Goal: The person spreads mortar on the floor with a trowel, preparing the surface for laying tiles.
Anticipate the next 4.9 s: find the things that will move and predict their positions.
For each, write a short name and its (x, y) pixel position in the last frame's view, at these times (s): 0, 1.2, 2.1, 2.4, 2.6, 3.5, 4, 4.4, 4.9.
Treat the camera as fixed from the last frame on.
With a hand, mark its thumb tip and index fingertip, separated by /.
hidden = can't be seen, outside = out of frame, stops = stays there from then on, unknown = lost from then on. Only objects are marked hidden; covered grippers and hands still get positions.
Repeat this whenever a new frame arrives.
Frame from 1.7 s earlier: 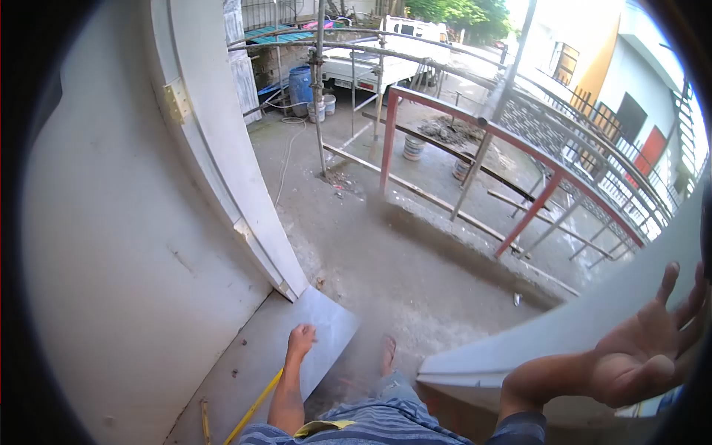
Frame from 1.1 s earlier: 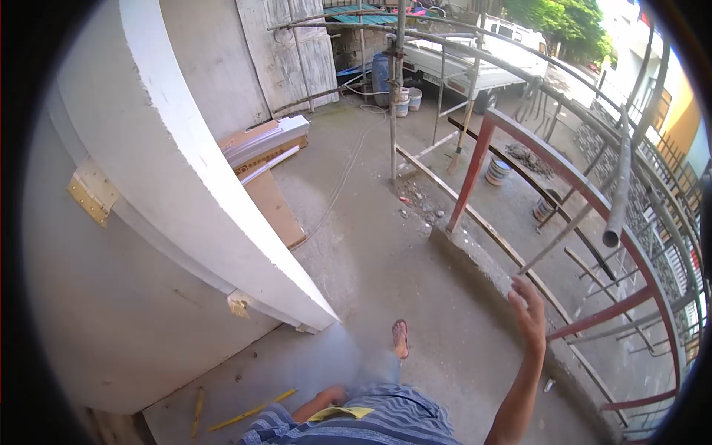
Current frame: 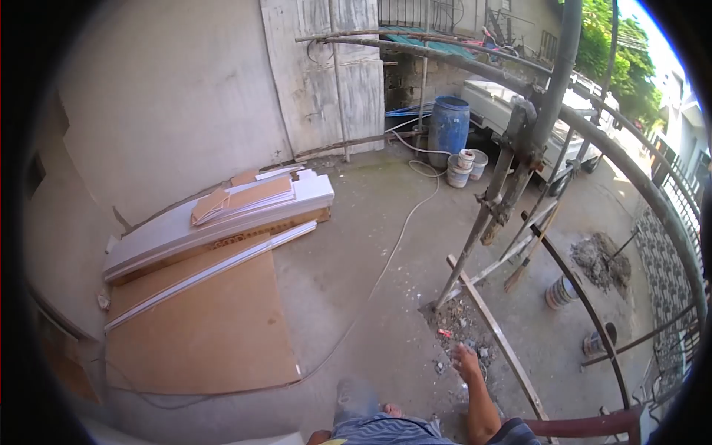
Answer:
left hand: (334, 430)/(330, 433) (374, 205)/(377, 203) (424, 173)/(424, 178) (454, 170)/(456, 173) (471, 169)/(473, 172) (531, 174)/(530, 177) unknown
right hand: (459, 348)/(457, 346) (478, 241)/(479, 245) (423, 221)/(421, 226) (473, 217)/(471, 221) (499, 196)/(499, 201) (527, 203)/(525, 206) (566, 190)/(564, 193) (578, 208)/(576, 211) (595, 250)/(594, 251)

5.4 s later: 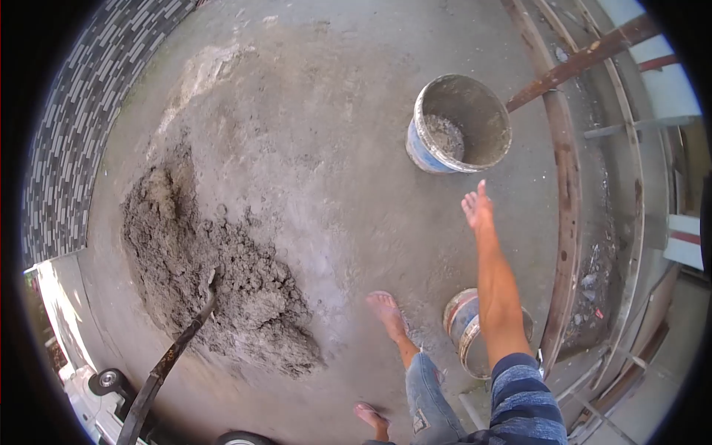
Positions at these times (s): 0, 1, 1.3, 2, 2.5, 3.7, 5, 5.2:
white and blue mortar bucket: (457, 125) (315, 157) (326, 151) stops
metal shovel with T-handle: (178, 347) (178, 347) (178, 347) (296, 382) (347, 400) (388, 439) (420, 417) (381, 398)
left hand: (358, 428)/(360, 427) (230, 444)/(238, 432) unknown
right hand: (483, 181)/(476, 190) (306, 204)/(312, 197) (183, 285)/(199, 263) outside outside outside outside outside

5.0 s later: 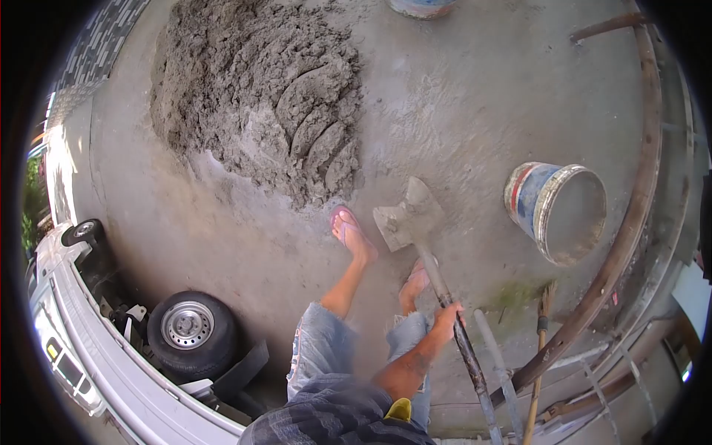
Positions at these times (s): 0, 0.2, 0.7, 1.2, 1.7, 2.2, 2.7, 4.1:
metal shovel with T-handle: (447, 306) (406, 266) (402, 297) (417, 195) (437, 100) (423, 167) (458, 286) (426, 85)
left hand: (418, 272)/(416, 273) (407, 249)/(406, 251) (407, 272)/(405, 275) (457, 176)/(455, 181) (476, 60)/(455, 42) (484, 115)/(472, 128) (459, 257)/(457, 259) (453, 38)/(420, 21)
right hand: (516, 431)/(514, 434) (491, 376)/(487, 381) (468, 398)/(464, 401) (460, 380)/(456, 383) (486, 288)/(474, 293) (493, 364)/(483, 367) (515, 424)/(504, 425) (473, 300)/(455, 317)

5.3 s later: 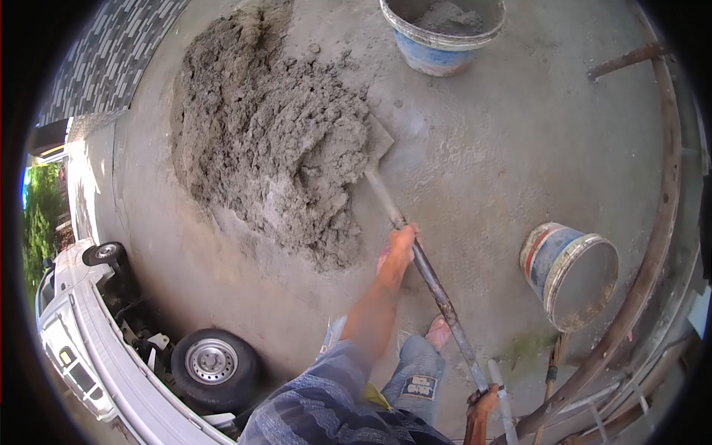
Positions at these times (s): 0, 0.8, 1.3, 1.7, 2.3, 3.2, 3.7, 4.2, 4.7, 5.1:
white and blue mortar bucket: (442, 31) (442, 31) (442, 31) (442, 31) (442, 31) (442, 31) (442, 31) (433, 23) (534, 18) (557, 90)
metal shovel with T-handle: (424, 265) (404, 272) (433, 180) (453, 207) hidden (131, 88) hidden hidden hidden hidden
left hand: (416, 226)/(416, 230) (444, 248)/(435, 251) (484, 142)/(454, 113) (531, 198)/(497, 175) (48, 135)/(81, 97) (360, 188)/(357, 209) outside/(353, 17) outside/(390, 2) outside (560, 10)/(553, 34)
right hand: (494, 384)/(487, 390) (460, 414)/(453, 417) (455, 367)/(445, 379) (567, 428)/(555, 435) unknown

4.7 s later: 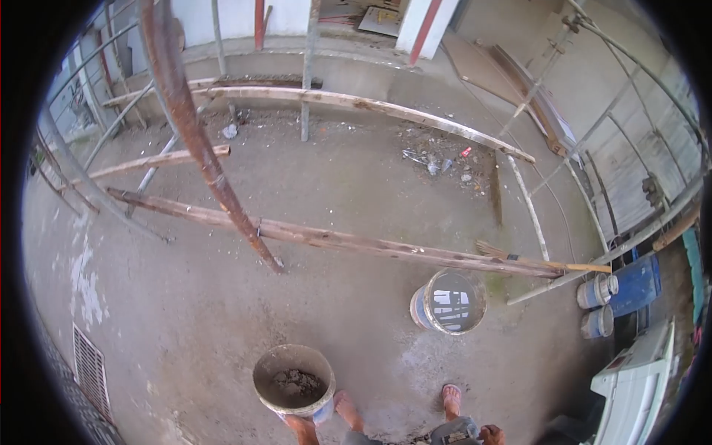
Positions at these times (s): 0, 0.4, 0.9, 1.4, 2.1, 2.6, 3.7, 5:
white and blue mortar bucket: (294, 382) (368, 389) (512, 376) (590, 364) (610, 338) (625, 309) (618, 203) (557, 88)
left hand: (280, 407)/(285, 398) (326, 409)/(332, 399) (491, 376)/(476, 377) (601, 332)/(592, 348) (621, 312)/(612, 324) (624, 290)/(616, 301) (618, 189)/(614, 198) (560, 74)/(554, 80)
right hand: (476, 432)/(475, 429) (434, 418)/(417, 422) (530, 408)/(522, 401) (587, 393)/(582, 386) (613, 358)/(608, 355) (623, 331)/(617, 330) (621, 219)/(619, 222) (570, 100)/(568, 101)

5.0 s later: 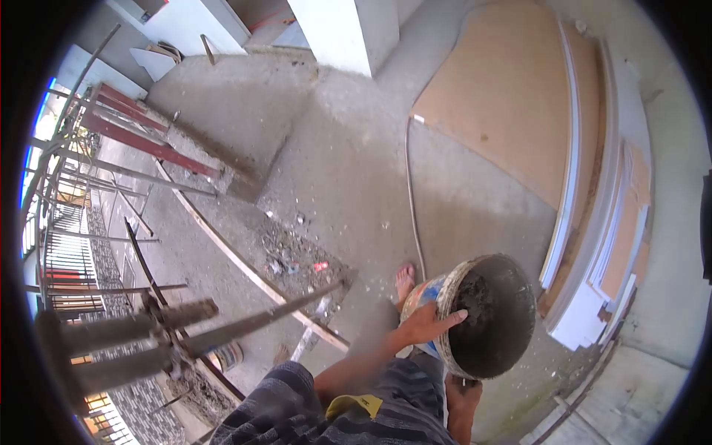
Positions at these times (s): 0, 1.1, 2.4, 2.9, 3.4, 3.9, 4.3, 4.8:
white and blue mortar bucket: (473, 316) (295, 27) outside outside outside outside outside outside
left hand: (468, 318)/(440, 308) (265, 22)/(267, 40) outside outside outside outside outside outside
right hand: (477, 372)/(473, 364) (325, 40)/(323, 47) (240, 1)/(239, 4) outside outside outside outside outside

